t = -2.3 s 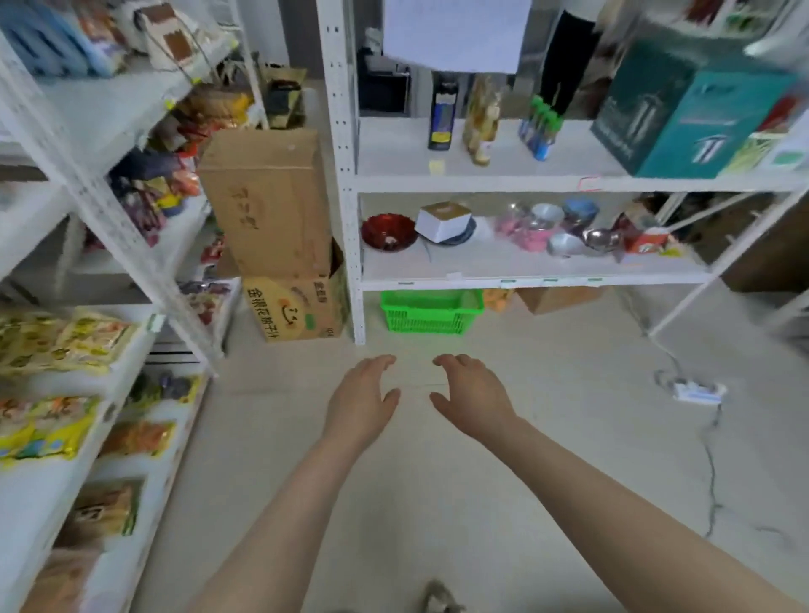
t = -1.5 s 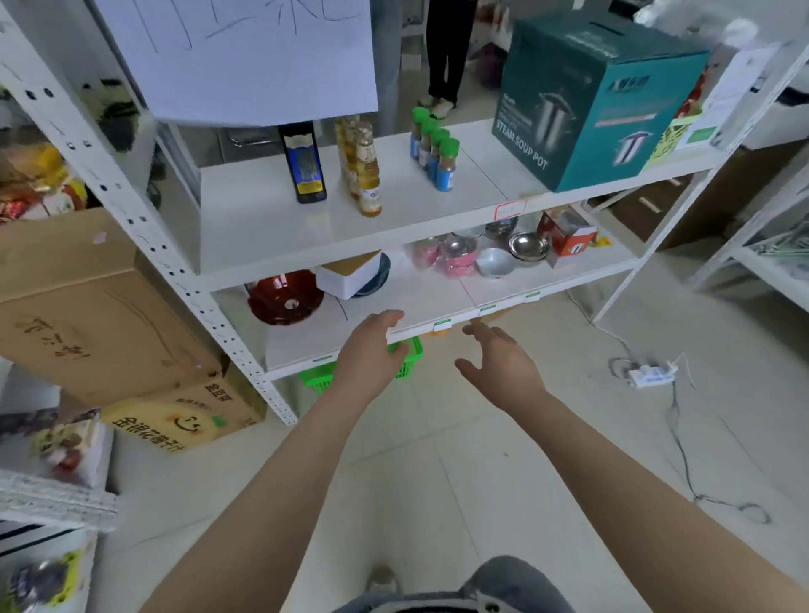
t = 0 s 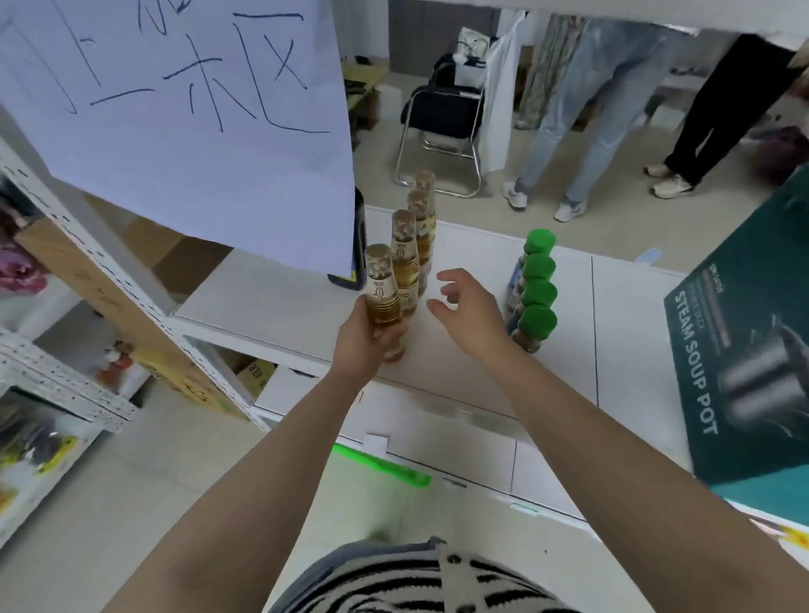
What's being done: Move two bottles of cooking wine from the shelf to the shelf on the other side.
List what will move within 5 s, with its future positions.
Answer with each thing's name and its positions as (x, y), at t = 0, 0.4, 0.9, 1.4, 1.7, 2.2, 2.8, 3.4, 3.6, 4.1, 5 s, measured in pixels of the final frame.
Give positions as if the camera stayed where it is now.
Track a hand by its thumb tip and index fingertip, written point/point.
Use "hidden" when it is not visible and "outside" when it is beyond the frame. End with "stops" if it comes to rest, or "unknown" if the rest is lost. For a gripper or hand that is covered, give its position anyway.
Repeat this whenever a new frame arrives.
small golden cooking wine bottle: (384, 301) (371, 308) (370, 336) (371, 360) (360, 434) outside outside hidden hidden hidden hidden
small golden cooking wine bottle: (404, 263) (404, 263) (406, 265) (433, 306) (423, 372) (233, 517) outside outside hidden hidden hidden
left hand: (406, 324)/(384, 302) (396, 320)/(378, 313) (393, 344)/(383, 342) (390, 365)/(388, 363) (380, 434)/(377, 430) outside/(170, 611) outside unknown
right hand: (428, 299)/(439, 277) (393, 265)/(415, 247) (399, 268)/(417, 254) (423, 283)/(430, 275) (409, 341)/(408, 338) (168, 523)/(185, 493) outside unknown

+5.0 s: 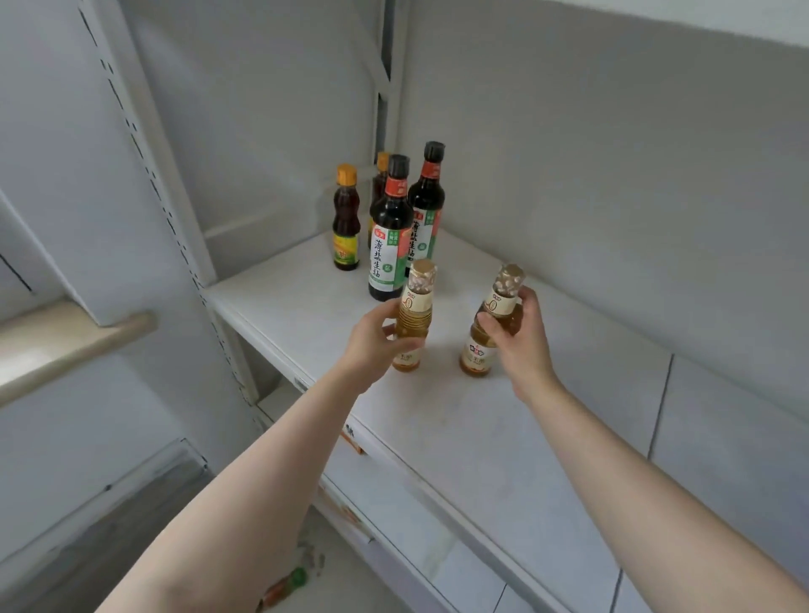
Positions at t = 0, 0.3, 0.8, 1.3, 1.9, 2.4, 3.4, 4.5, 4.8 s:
small golden cooking wine bottle: (413, 317) (415, 309) (430, 284) (435, 274) (445, 265) (445, 266) hidden hidden hidden
small golden cooking wine bottle: (492, 321) (492, 318) (475, 260) (475, 255) (475, 254) (475, 254) hidden hidden hidden
left hand: (424, 342)/(413, 304) (421, 338)/(407, 308) (431, 306)/(416, 278) (437, 299)/(423, 274) (447, 292)/(439, 268) (446, 307)/(409, 274) outside unknown
right hand: (482, 318)/(502, 291) (478, 345)/(494, 321) (466, 283)/(471, 266) (467, 275)/(472, 259) (504, 294)/(511, 286) (503, 303)/(512, 293) unknown

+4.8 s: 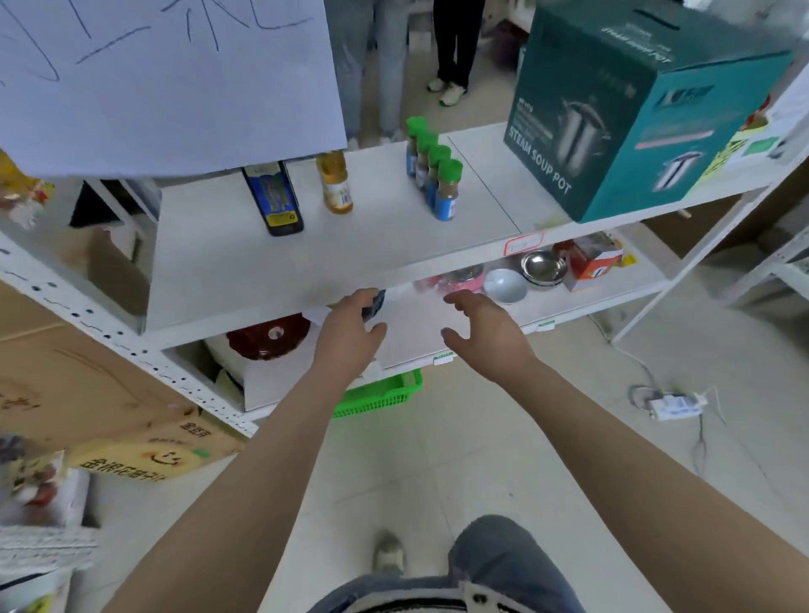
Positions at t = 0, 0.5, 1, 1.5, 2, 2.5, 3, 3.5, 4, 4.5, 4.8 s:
small golden cooking wine bottle: (335, 179) (335, 179) (335, 179) (329, 171) (332, 178) (336, 181) (330, 200) (342, 200) (362, 277) outside outside
small golden cooking wine bottle: (321, 145) (321, 145) (321, 145) (321, 145) (321, 145) (321, 145) (321, 152) (349, 156) (382, 243) (296, 515) outside
left hand: (380, 324)/(374, 292) (373, 220)/(348, 206) (345, 172)/(317, 168) (348, 179)/(320, 169) (351, 195)/(324, 187) (354, 194)/(340, 186) (348, 203)/(340, 208) (356, 206)/(352, 208) (380, 285)/(373, 287) outside outside
right hand: (445, 328)/(448, 295) (414, 216)/(405, 195) (397, 198)/(387, 181) (394, 200)/(385, 185) (393, 202)/(384, 187) (377, 173)/(368, 160) (332, 170)/(330, 144) (349, 156)/(357, 155) (390, 233)/(385, 244) (296, 534)/(296, 545) outside

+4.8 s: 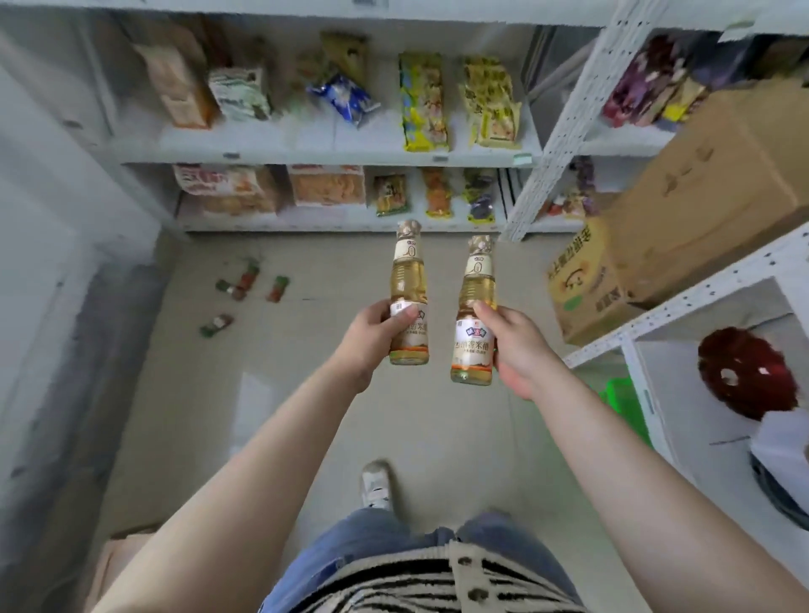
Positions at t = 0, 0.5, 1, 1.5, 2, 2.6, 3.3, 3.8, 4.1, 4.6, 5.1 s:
small golden cooking wine bottle: (408, 293) (256, 182) (187, 45) outside outside outside outside stops
small golden cooking wine bottle: (475, 311) (309, 155) outside outside outside outside outside outside outside outside outside
left hand: (415, 310)/(419, 313) (264, 187)/(272, 196) (194, 36)/(205, 57) outside outside outside outside outside outside outside outside
right hand: (472, 304)/(461, 309) (320, 165)/(317, 176) (244, 17)/(245, 36) outside outside outside outside outside outside outside outside

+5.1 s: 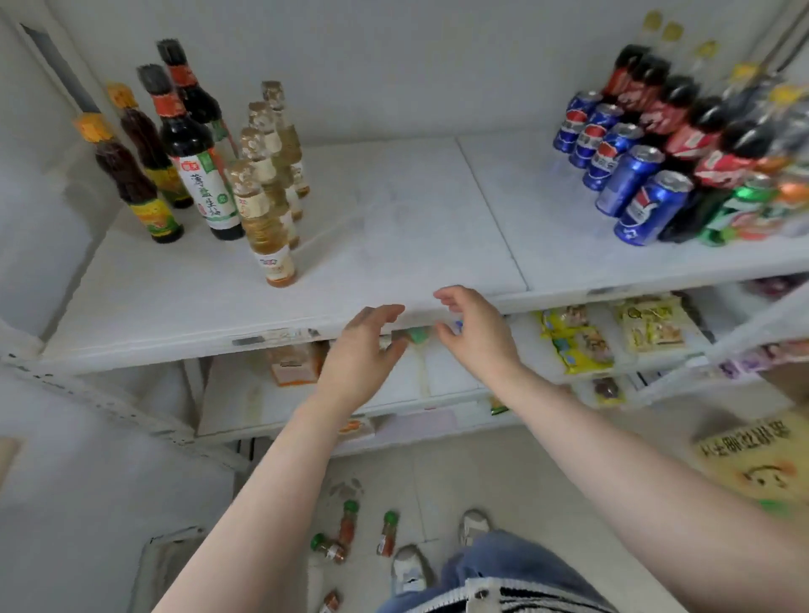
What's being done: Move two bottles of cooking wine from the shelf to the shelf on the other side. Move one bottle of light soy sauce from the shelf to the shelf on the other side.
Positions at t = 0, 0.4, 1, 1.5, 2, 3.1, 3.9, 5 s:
left hand: (402, 339)/(401, 306) (686, 509)/(696, 460) outside unknown
right hand: (439, 324)/(436, 296) (752, 543)/(768, 502) unknown

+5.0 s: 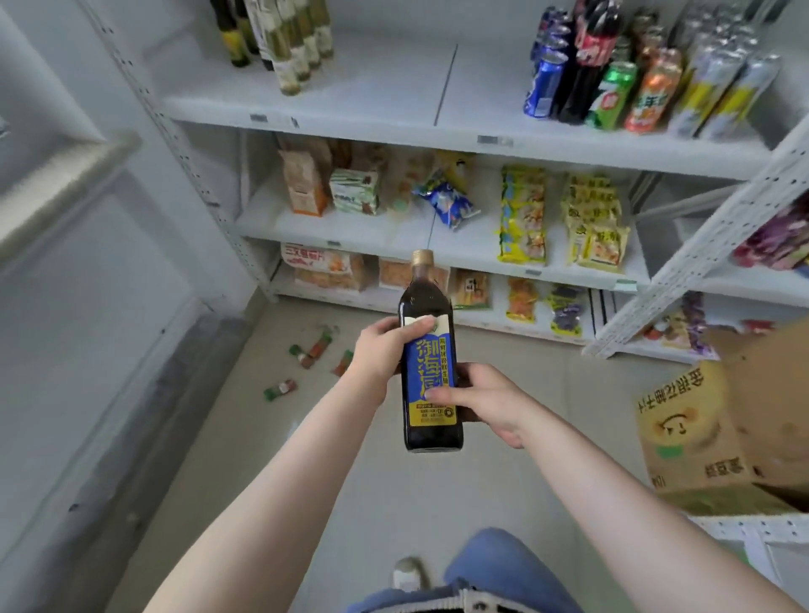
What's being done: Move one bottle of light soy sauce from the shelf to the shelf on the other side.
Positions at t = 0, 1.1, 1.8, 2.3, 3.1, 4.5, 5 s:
dark soy sauce bottle with blue and yellow label: (429, 354) (346, 71) (343, 9) (342, 5) (340, 6) hidden hidden
left hand: (436, 323)/(427, 328) (347, 43)/(345, 57) outside outside outside (486, 195)/(512, 181) (547, 478)/(587, 493)
right hand: (422, 396)/(423, 381) (345, 99)/(345, 93) (344, 51)/(351, 35) (340, 41)/(350, 28) (341, 43)/(350, 30) (506, 230)/(534, 217) (543, 589)/(598, 610)

